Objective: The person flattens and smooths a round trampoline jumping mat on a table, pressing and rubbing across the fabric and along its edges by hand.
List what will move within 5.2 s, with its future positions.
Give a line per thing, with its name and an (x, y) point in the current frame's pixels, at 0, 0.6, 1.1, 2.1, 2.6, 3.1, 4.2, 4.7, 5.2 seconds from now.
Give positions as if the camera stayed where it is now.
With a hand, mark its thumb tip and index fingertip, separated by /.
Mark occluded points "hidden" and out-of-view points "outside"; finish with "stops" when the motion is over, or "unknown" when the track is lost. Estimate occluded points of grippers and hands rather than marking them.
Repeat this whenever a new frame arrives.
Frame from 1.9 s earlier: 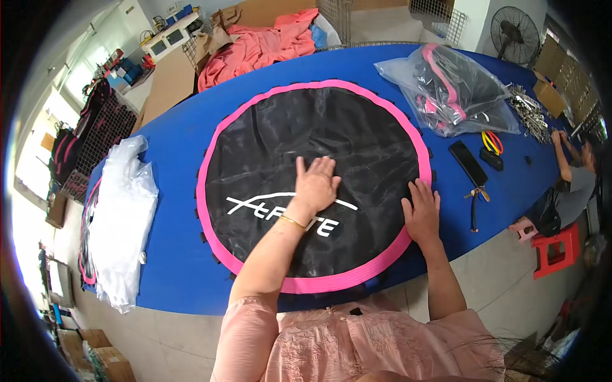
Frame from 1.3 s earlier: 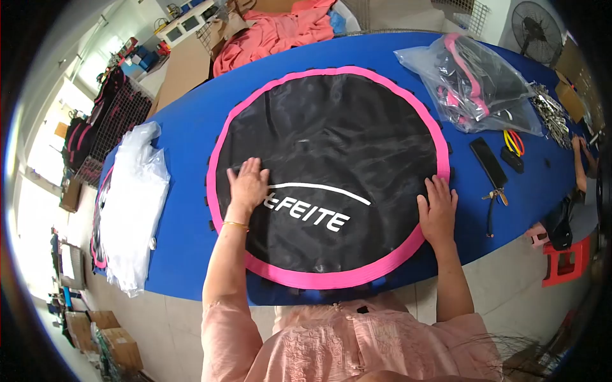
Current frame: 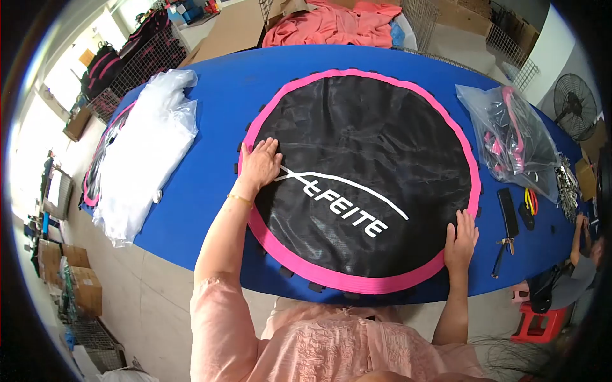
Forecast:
round black trampoline mat with pink rim: (361, 171) (360, 172) (359, 172) (356, 177) (357, 177) (357, 178) (371, 183) stops
left hand: (278, 155)/(274, 141) (272, 170)/(269, 154) (268, 204)/(268, 184) (276, 220)/(272, 199) (312, 243)/(306, 219) (272, 199)/(267, 182) (374, 286)/(376, 262) (360, 275)/(359, 250) (325, 237)/(320, 215)

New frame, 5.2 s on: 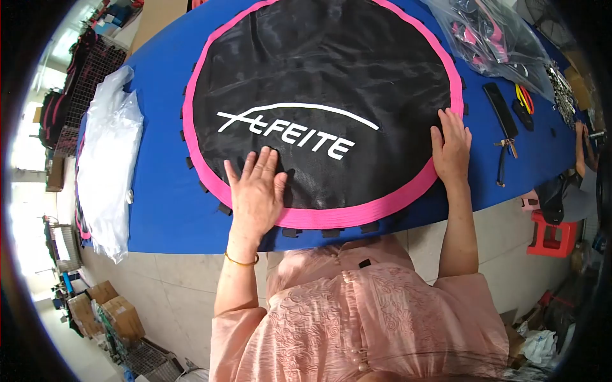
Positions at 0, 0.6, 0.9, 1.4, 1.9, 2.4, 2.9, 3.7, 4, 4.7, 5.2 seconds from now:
round black trampoline mat with pink rim: (323, 99) (321, 99) (319, 99) (315, 99) (313, 101) (316, 101) (323, 99) (324, 94) (320, 96) (315, 98) (302, 104)
left hand: (283, 174)/(272, 151) (262, 167)/(251, 147) (268, 163)/(256, 142) (245, 190)/(233, 171) (286, 210)/(271, 186) (345, 230)/(335, 198) (321, 205)/(307, 176) (352, 216)/(344, 185) (362, 211)/(361, 186) (291, 202)/(278, 177) (261, 202)/(247, 182)
right hand: (435, 127)/(441, 112) (435, 127)/(442, 111) (435, 127)/(441, 111) (436, 127)/(442, 111) (436, 127)/(442, 110) (435, 127)/(441, 111) (436, 127)/(442, 111) (435, 130)/(442, 113) (435, 132)/(440, 113) (365, 127)/(366, 96) (341, 62)/(352, 38)

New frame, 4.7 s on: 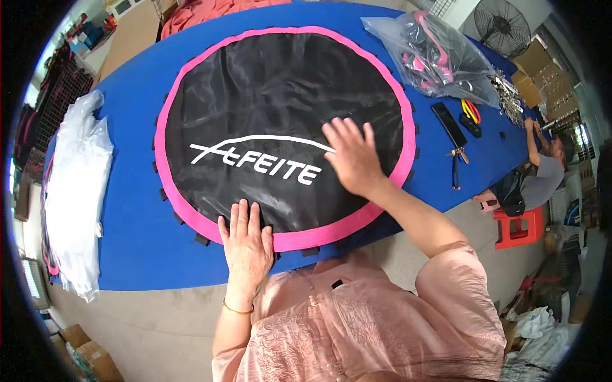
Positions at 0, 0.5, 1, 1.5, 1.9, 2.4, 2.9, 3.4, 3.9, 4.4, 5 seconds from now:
round black trampoline mat with pink rim: (284, 129) (272, 135) (264, 134) (257, 135) (266, 136) (260, 134) (265, 133) (265, 134) (268, 133) (270, 132) (273, 132)
left hand: (267, 228)/(253, 205) (238, 229)/(223, 210) (225, 228)/(208, 210) (226, 229)/(209, 211) unknown
right hand: (329, 153)/(329, 125) (304, 96)/(314, 74) (305, 74)/(315, 57) (202, 128)/(199, 104) (235, 98)/(237, 74) (248, 107)/(248, 83) (280, 78)/(286, 59) (295, 73)/(304, 55) (261, 81)/(268, 63) (283, 72)/(294, 56) (304, 78)/(316, 61)

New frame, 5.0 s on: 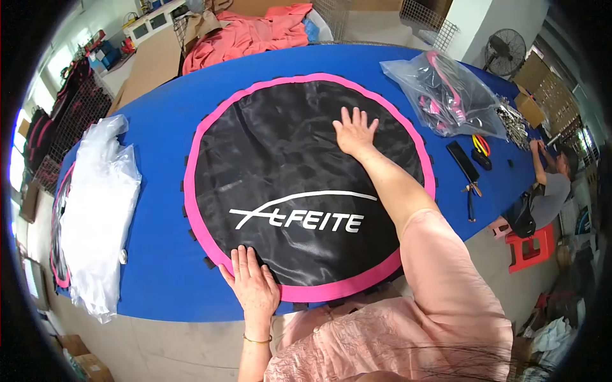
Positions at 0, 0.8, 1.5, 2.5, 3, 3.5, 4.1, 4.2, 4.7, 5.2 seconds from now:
right hand: (334, 124)/(344, 108) (353, 128)/(363, 112) (333, 114)/(343, 98) (303, 123)/(311, 106) (315, 122)/(324, 105) (344, 129)/(353, 112) (297, 136)/(303, 116) (300, 130)/(308, 111) (273, 134)/(278, 114) (332, 115)/(340, 99)

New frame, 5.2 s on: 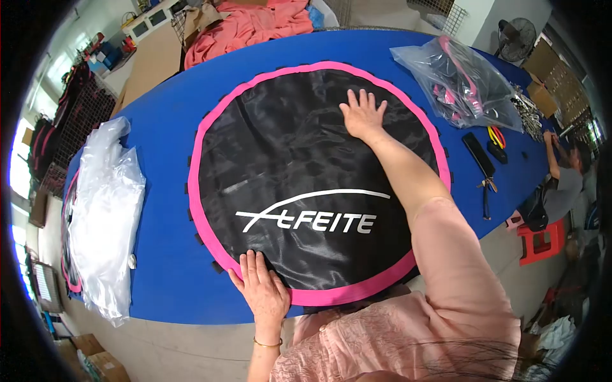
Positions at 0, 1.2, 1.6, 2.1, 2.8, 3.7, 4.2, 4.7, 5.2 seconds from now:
right hand: (341, 106)/(349, 89) (331, 116)/(340, 97) (306, 139)/(311, 116) (379, 120)/(389, 103) (320, 127)/(327, 106) (327, 125)/(333, 103) (305, 146)/(308, 123) (346, 111)/(357, 94) (340, 107)/(349, 89)

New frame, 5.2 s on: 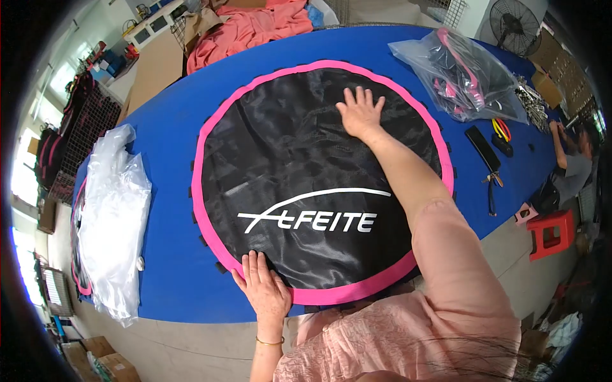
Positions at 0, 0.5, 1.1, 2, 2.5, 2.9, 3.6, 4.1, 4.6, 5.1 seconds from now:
round black trampoline mat with pink rim: (322, 173) (325, 172) (329, 174) (330, 179) (322, 186) (307, 188) (298, 191) (298, 202) (308, 207) (309, 192)
left hand: (272, 274)/(259, 253) (272, 274)/(260, 253) (272, 273)/(259, 254) (271, 271)/(259, 254) (297, 274)/(277, 257) (284, 271)/(264, 254) (284, 272)/(267, 256) (264, 279)/(256, 270) (239, 285)/(230, 273) (264, 272)/(247, 256)
right hand: (339, 105)/(347, 87) (312, 120)/(318, 101) (304, 144)/(307, 120) (335, 161)/(340, 137) (339, 145)/(345, 120) (226, 217)/(212, 195) (219, 206)/(206, 184) (252, 261)/(229, 242) (253, 263)/(233, 243) (250, 244)/(233, 221)

